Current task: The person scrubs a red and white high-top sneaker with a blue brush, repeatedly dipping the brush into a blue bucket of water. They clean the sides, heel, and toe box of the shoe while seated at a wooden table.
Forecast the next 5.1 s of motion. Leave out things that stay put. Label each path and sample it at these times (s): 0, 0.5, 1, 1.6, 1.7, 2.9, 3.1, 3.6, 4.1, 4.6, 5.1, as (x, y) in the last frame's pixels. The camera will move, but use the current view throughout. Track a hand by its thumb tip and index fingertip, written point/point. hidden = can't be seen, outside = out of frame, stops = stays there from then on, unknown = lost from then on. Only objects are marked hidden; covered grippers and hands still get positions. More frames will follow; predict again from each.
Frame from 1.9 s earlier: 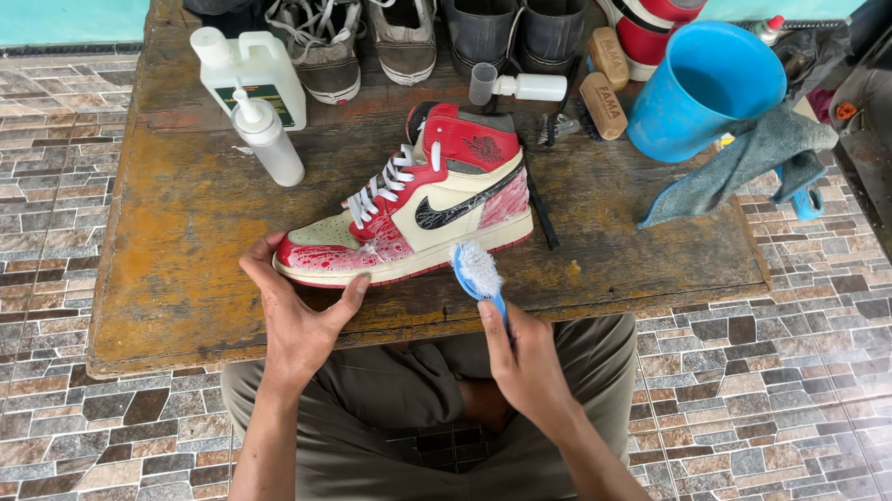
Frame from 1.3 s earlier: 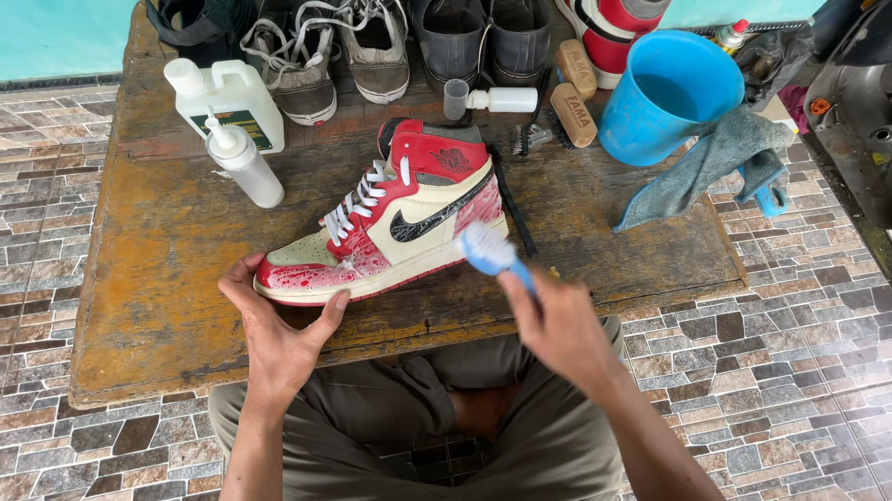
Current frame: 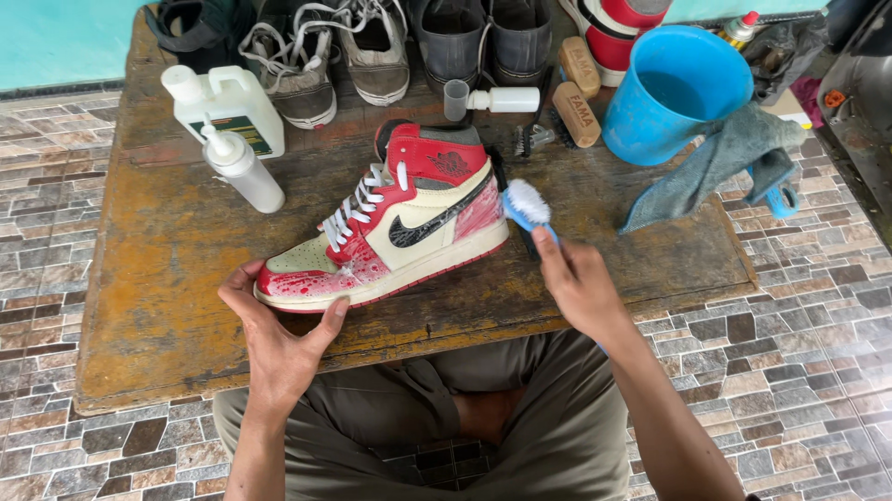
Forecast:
red and white high-top sneaker: (394, 230) (392, 228) (393, 226) (390, 226) (390, 225) (393, 226) (391, 226) (391, 222) (385, 227) (376, 225) (376, 228)
blue brush with white bristles: (552, 241) (542, 235) (532, 209) (549, 260) (535, 278) (550, 233) (531, 244) (519, 245) (809, 60) (704, 76) (689, 81)
left hand: (345, 304)/(257, 266) (342, 304)/(253, 266) (344, 305)/(253, 266) (342, 304)/(253, 266) (342, 302)/(253, 266) (346, 305)/(257, 266) (346, 305)/(255, 266) (348, 306)/(255, 266) (329, 302)/(248, 275) (325, 292)/(245, 268) (325, 304)/(249, 276)
right hand: (543, 231)/(556, 292) (542, 219)/(537, 272) (532, 193)/(527, 247) (545, 250)/(541, 303) (529, 263)/(526, 319) (542, 224)/(550, 268) (516, 239)/(512, 262) (497, 242)/(511, 261) (761, 45)/(769, 25) (677, 64)/(693, 61) (660, 76)/(678, 74)

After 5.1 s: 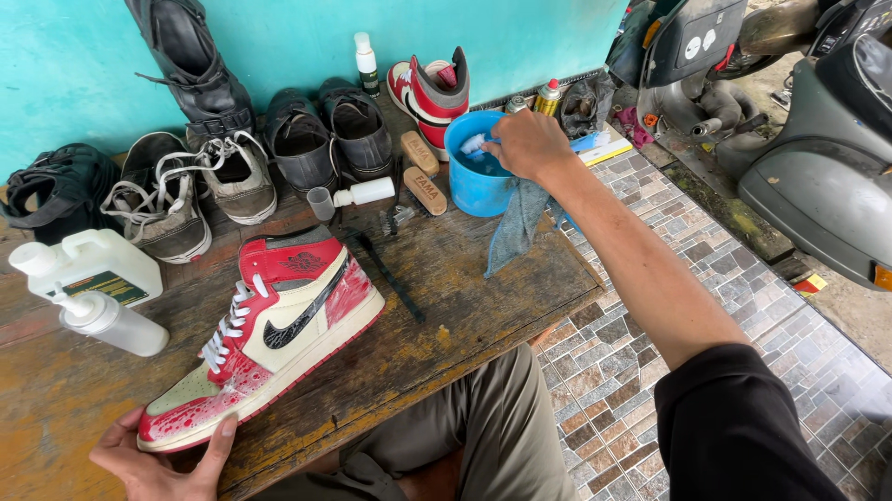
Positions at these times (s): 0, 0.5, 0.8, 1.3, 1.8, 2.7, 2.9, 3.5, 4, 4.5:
blue brush with white bristles: (505, 145) (540, 129) (549, 134) (506, 158) (363, 323) (385, 356) (383, 362) (398, 354) (403, 312) (411, 282)
left hand: (229, 425)/(139, 423) (231, 418)/(139, 415) (238, 416)/(147, 418) (241, 419)/(150, 419) (250, 423)/(147, 415) stops
right hand: (482, 147)/(496, 141) (509, 128)/(528, 121) (519, 135)/(540, 128) (478, 154)/(503, 166) (339, 335)/(350, 329) (362, 369)/(375, 365) (360, 376)/(372, 369) (376, 362)/(393, 361) (387, 311)/(397, 318) (393, 278)/(408, 289)

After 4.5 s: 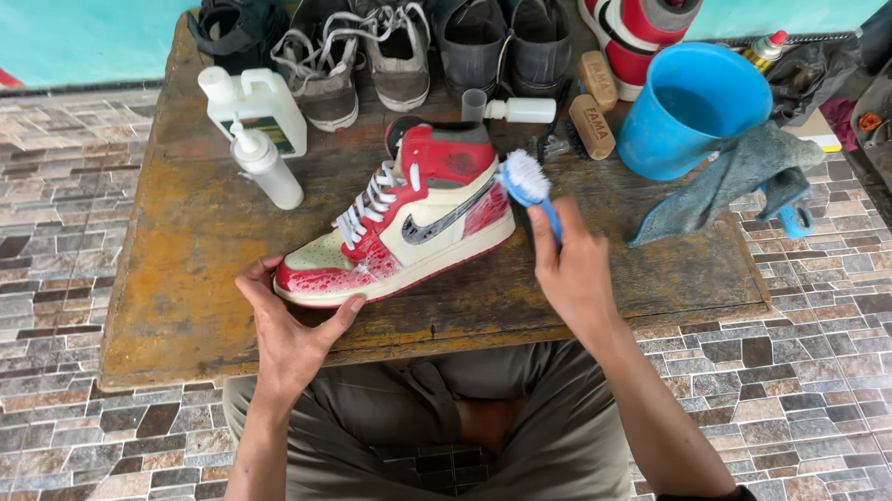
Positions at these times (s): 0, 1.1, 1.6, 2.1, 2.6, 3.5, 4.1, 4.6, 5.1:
red and white high-top sneaker: (406, 225) (456, 245) (450, 244) (419, 228) (420, 224) (419, 229) stops
blue brush with white bristles: (552, 223) (586, 255) (588, 273) (537, 216) (540, 215) (513, 246) (532, 217) (513, 227) (506, 238)
left hand: (362, 305)/(275, 262) (456, 307)/(410, 232) (493, 190)/(482, 216) (461, 150)/(460, 176) stops
right hand: (535, 212)/(544, 229) (578, 254)/(558, 267) (590, 267)/(563, 286) (530, 206)/(518, 225) (532, 206)/(525, 229) (495, 241)/(503, 260) (523, 208)/(509, 236) (501, 223)/(496, 244) (485, 237)/(489, 244)

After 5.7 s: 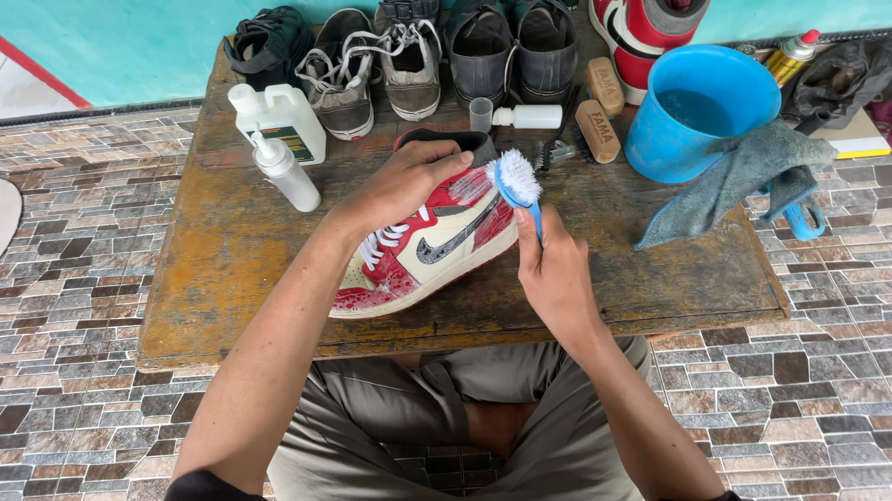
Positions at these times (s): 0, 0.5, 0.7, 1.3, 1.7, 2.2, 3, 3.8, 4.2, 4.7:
red and white high-top sneaker: (424, 232) (424, 233) (423, 232) (423, 232) (426, 235) (422, 232) (424, 238) (417, 250) (431, 248) (440, 257)
blue brush with white bristles: (537, 223) (537, 231) (527, 244) (533, 234) (541, 225) (526, 251) (538, 228) (498, 273) (638, 197) (749, 93)
left hand: (468, 159)/(466, 183) (465, 156)/(464, 180) (466, 156)/(465, 183) (470, 158)/(466, 185) (468, 162)/(466, 187) (466, 157)/(466, 183) (455, 151)/(482, 173) (422, 189)/(449, 200) (430, 202)/(455, 201) (433, 204)/(459, 196)
right hand: (525, 218)/(523, 245) (532, 228)/(525, 255) (515, 240)/(506, 266) (524, 229)/(513, 257) (532, 216)/(525, 255) (517, 243)/(503, 275) (530, 230)/(519, 259) (483, 268)/(479, 282) (603, 199)/(618, 193) (711, 91)/(723, 78)

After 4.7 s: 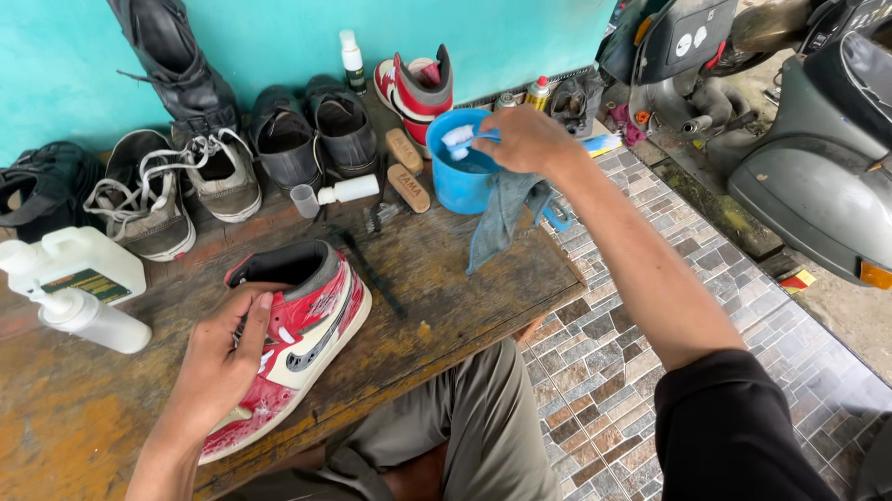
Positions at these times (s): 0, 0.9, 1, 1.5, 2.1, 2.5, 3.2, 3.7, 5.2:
red and white high-top sneaker: (290, 345) (285, 344) (283, 345) (267, 349) (264, 351) (257, 350) (259, 347) (263, 344) (269, 341)
blue brush with white bristles: (498, 138) (491, 141) (491, 142) (515, 121) (381, 310) (374, 317) (382, 319) (378, 331) (396, 321)
left hand: (265, 299)/(292, 282) (267, 300)/(291, 290) (267, 300)/(289, 293) (260, 298)/(284, 306) (261, 296)/(277, 318) (261, 289)/(286, 311) (256, 290)/(280, 311) (256, 286)/(284, 302) (255, 281)/(284, 295)
right hand: (471, 142)/(479, 130) (467, 145)/(476, 130) (466, 148)/(475, 132) (494, 123)/(509, 117) (358, 318)/(380, 326) (353, 322)/(366, 333) (365, 324)/(374, 337) (355, 343)/(370, 345) (376, 330)/(398, 331)

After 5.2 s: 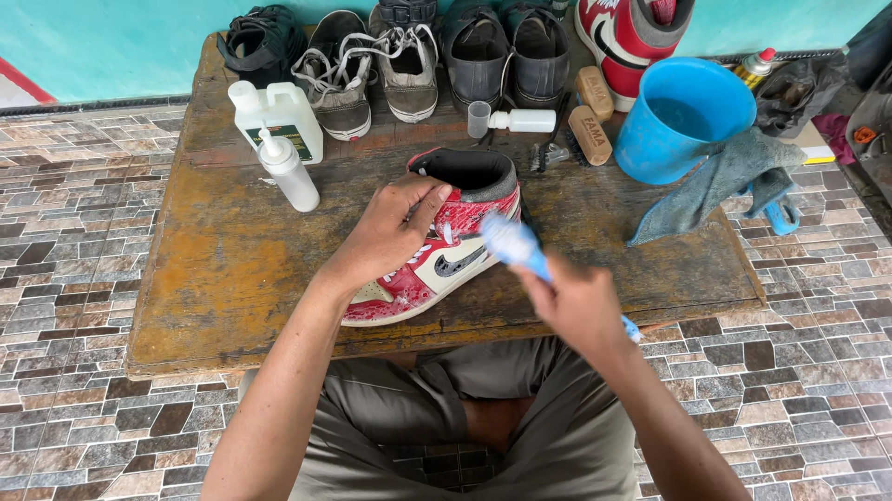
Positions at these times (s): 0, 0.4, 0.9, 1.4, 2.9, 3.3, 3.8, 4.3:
blue brush with white bristles: (544, 270) (536, 276) (532, 269) (556, 221) (490, 282) (491, 277) (492, 296) (505, 313)
left hand: (440, 184)/(456, 207) (438, 176)/(454, 203) (437, 175)/(441, 203) (425, 167)/(432, 200) (430, 164)/(433, 196) (436, 166)/(439, 200) (447, 193)/(446, 216) (416, 219)/(429, 223)
right hand: (522, 271)/(540, 280) (511, 277)/(533, 277) (507, 273)/(530, 273) (541, 216)/(545, 255) (467, 279)/(483, 276) (463, 280)/(487, 283) (467, 298)/(490, 302) (478, 317)/(495, 308)

